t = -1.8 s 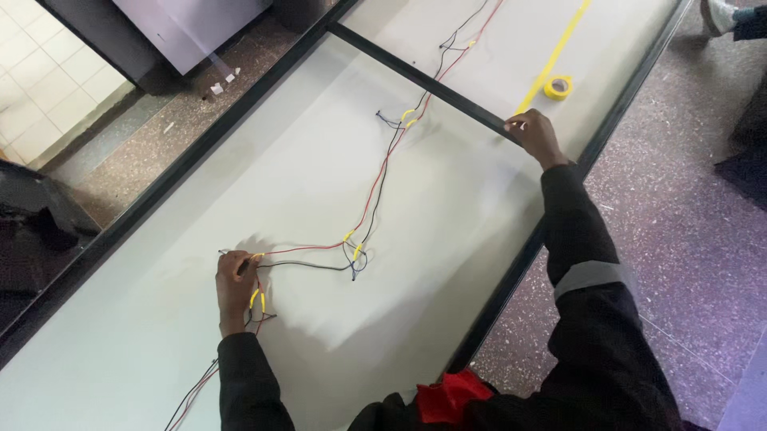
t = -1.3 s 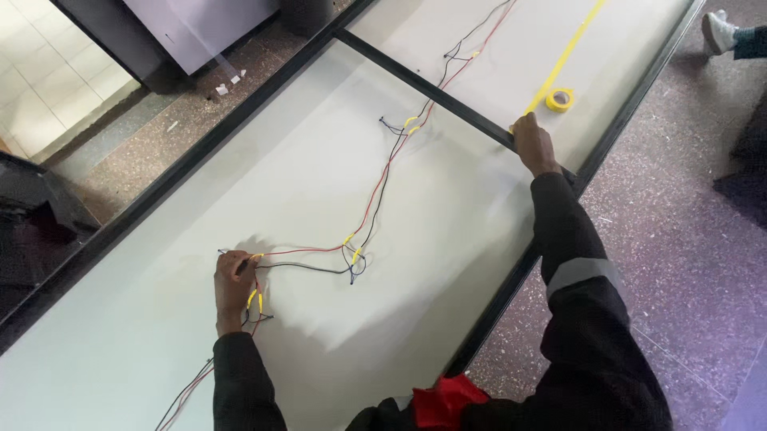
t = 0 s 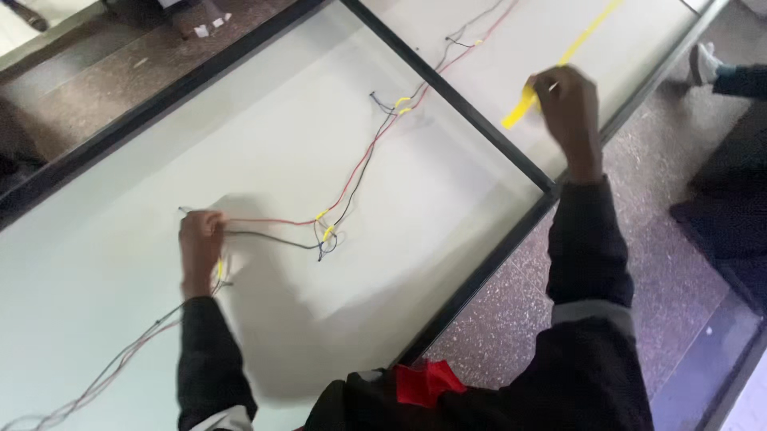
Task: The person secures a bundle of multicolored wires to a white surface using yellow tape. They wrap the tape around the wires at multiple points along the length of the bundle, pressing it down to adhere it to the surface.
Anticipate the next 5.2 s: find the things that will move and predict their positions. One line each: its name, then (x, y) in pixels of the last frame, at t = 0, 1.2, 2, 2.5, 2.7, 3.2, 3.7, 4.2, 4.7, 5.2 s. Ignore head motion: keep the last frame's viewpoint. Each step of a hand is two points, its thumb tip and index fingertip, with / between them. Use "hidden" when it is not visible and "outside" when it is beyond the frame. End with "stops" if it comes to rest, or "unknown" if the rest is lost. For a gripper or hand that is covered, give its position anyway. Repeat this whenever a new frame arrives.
short strip of yellow tape: (520, 109) (261, 286) (235, 236) (231, 226) (224, 227) (231, 214) (223, 241) (229, 235) (241, 246) (262, 253)
bundle of red and black wires: (222, 227) (197, 243) (218, 230) (210, 236) (198, 237) (214, 228) (214, 231) (206, 235) (200, 238) (208, 232)
left hand: (226, 218)/(223, 215) (255, 283)/(263, 284) (228, 241)/(223, 238) (226, 235)/(217, 237) (215, 239)/(205, 230) (229, 242)/(220, 223) (224, 233)/(222, 225) (217, 233)/(215, 224) (213, 236)/(212, 224) (222, 238)/(213, 229)
right hand: (542, 81)/(531, 84) (265, 288)/(267, 284) (218, 230)/(234, 224) (224, 212)/(232, 220) (216, 220)/(225, 235) (228, 200)/(229, 221) (221, 242)/(227, 238) (224, 228)/(229, 222) (219, 232)/(229, 223) (247, 241)/(251, 242)

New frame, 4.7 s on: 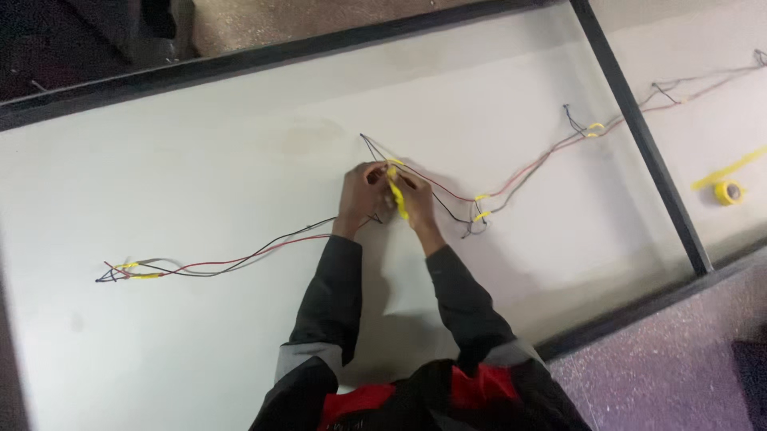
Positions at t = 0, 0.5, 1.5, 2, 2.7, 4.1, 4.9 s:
short strip of yellow tape: (397, 193) (427, 208) (430, 163) (429, 163) (375, 179) (375, 177) (381, 181)
left hand: (386, 173)/(387, 161) (377, 178)/(377, 167) (379, 181)/(383, 167) (368, 177)/(365, 168) (367, 171)/(365, 167) (371, 171)/(363, 153) (366, 176)/(372, 169)
right hand: (389, 172)/(393, 168) (421, 192)/(420, 194) (452, 145)/(410, 142) (445, 146)/(414, 143) (373, 175)/(376, 173) (373, 169)/(374, 166) (378, 169)/(375, 179)

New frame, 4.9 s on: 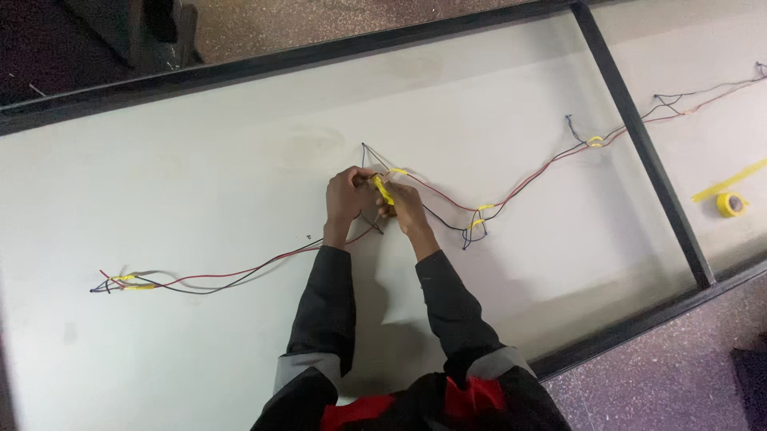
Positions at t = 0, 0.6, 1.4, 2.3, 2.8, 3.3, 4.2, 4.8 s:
short strip of yellow tape: (382, 189) (379, 201) (373, 198) (393, 182) (383, 146) (381, 139) (380, 173) (382, 166)
bundle of red and black wires: (372, 177) (375, 178) (369, 174) (373, 175) (378, 172) (383, 165) (376, 170) (375, 170)
left hand: (368, 184)/(374, 177) (368, 181)/(371, 177) (366, 179)/(371, 172) (369, 179)/(369, 175) (374, 174)/(369, 172) (382, 168)/(382, 166) (375, 169)/(380, 170) (369, 167)/(372, 164)
right hand: (380, 177)/(377, 187) (375, 224)/(378, 239) (384, 188)/(374, 167) (377, 176)/(375, 171) (377, 139)/(388, 154) (378, 132)/(383, 131) (380, 178)/(381, 164) (374, 179)/(387, 171)

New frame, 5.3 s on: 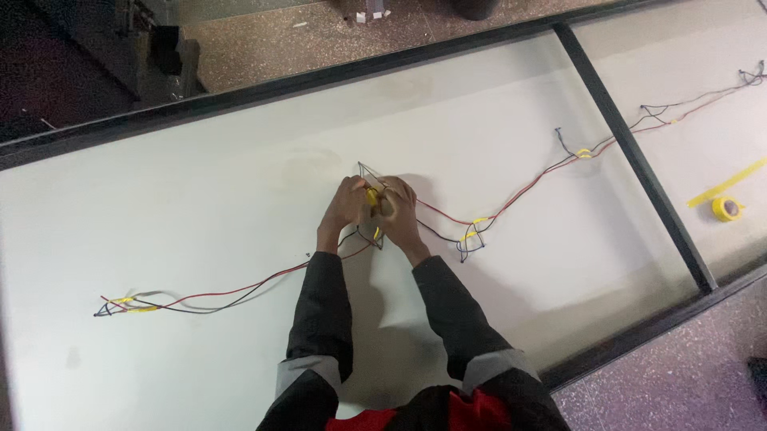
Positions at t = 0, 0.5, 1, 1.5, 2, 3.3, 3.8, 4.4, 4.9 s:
short strip of yellow tape: (373, 196) (383, 203) (383, 214) (379, 217) (385, 215) (368, 161) (377, 178) (373, 186) (373, 209)
left hand: (368, 191)/(374, 189) (366, 197)/(372, 189) (368, 198)/(373, 192) (367, 198)/(374, 194) (370, 199)/(375, 194) (368, 194)/(372, 190) (358, 198)/(366, 195) (358, 197)/(365, 195) (359, 198)/(362, 203)
right hand: (370, 206)/(374, 199) (392, 209)/(388, 212) (384, 233)/(388, 250) (385, 220)/(386, 216) (397, 234)/(402, 236) (362, 134)/(363, 133) (375, 194)/(380, 178) (370, 205)/(374, 199) (386, 208)/(384, 203)

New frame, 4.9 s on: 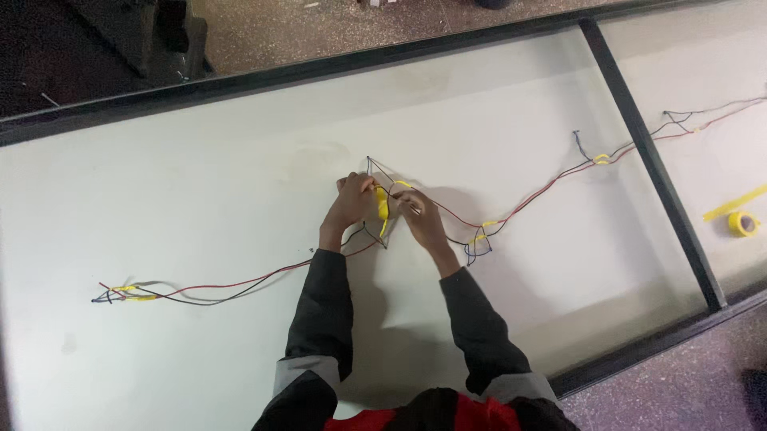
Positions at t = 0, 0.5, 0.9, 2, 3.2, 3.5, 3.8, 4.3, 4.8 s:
short strip of yellow tape: (382, 204) (382, 202) (379, 200) (380, 195) (381, 158) (375, 163) (381, 171) (377, 187) (375, 198)
left hand: (368, 191)/(372, 197) (370, 193)/(376, 192) (369, 196)/(376, 193) (372, 189)/(376, 193) (378, 189)/(381, 180) (378, 184)/(378, 184) (373, 193)/(376, 194) stops
right hand: (396, 203)/(394, 198) (389, 209)/(376, 192) (386, 204)/(375, 178) (381, 205)/(386, 206) (374, 134)/(376, 147) (380, 116)/(370, 130) (378, 190)/(390, 181) (382, 189)/(380, 179) (375, 198)/(373, 191)

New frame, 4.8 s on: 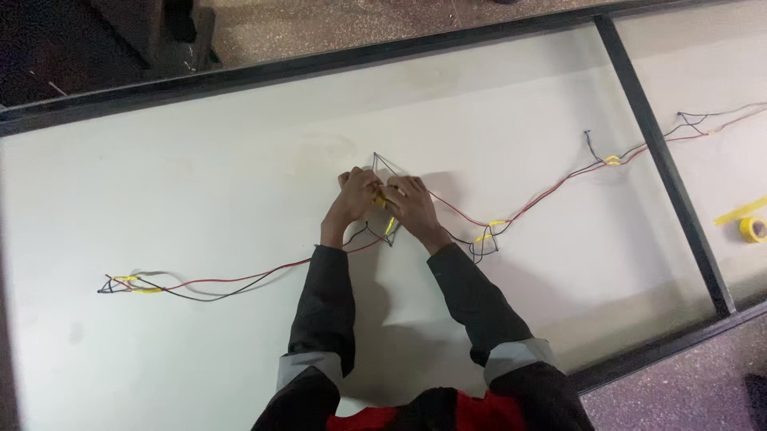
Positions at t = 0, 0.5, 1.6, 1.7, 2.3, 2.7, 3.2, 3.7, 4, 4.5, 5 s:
short strip of yellow tape: (380, 198) (391, 180) (387, 172) (390, 175) (388, 199) (406, 179) (390, 168) (387, 192) (384, 193) (381, 199) (399, 175)
left hand: (377, 192)/(382, 192) (377, 188)/(380, 193) (381, 188)/(383, 189) (378, 193)/(381, 195) (372, 196)/(379, 196) (380, 188)/(388, 186) (383, 188)/(384, 191) (376, 194)/(384, 196) (371, 193)/(379, 198) (373, 191)/(382, 195) (385, 188)/(392, 174)
right hand: (380, 197)/(378, 190) (410, 143)/(405, 147) (396, 160)/(398, 153) (396, 169)/(396, 163) (391, 195)/(387, 190) (397, 179)/(398, 183) (396, 169)/(403, 179) (393, 198)/(392, 181) (392, 197)/(385, 183) (384, 199)/(386, 194) (401, 172)/(401, 173)

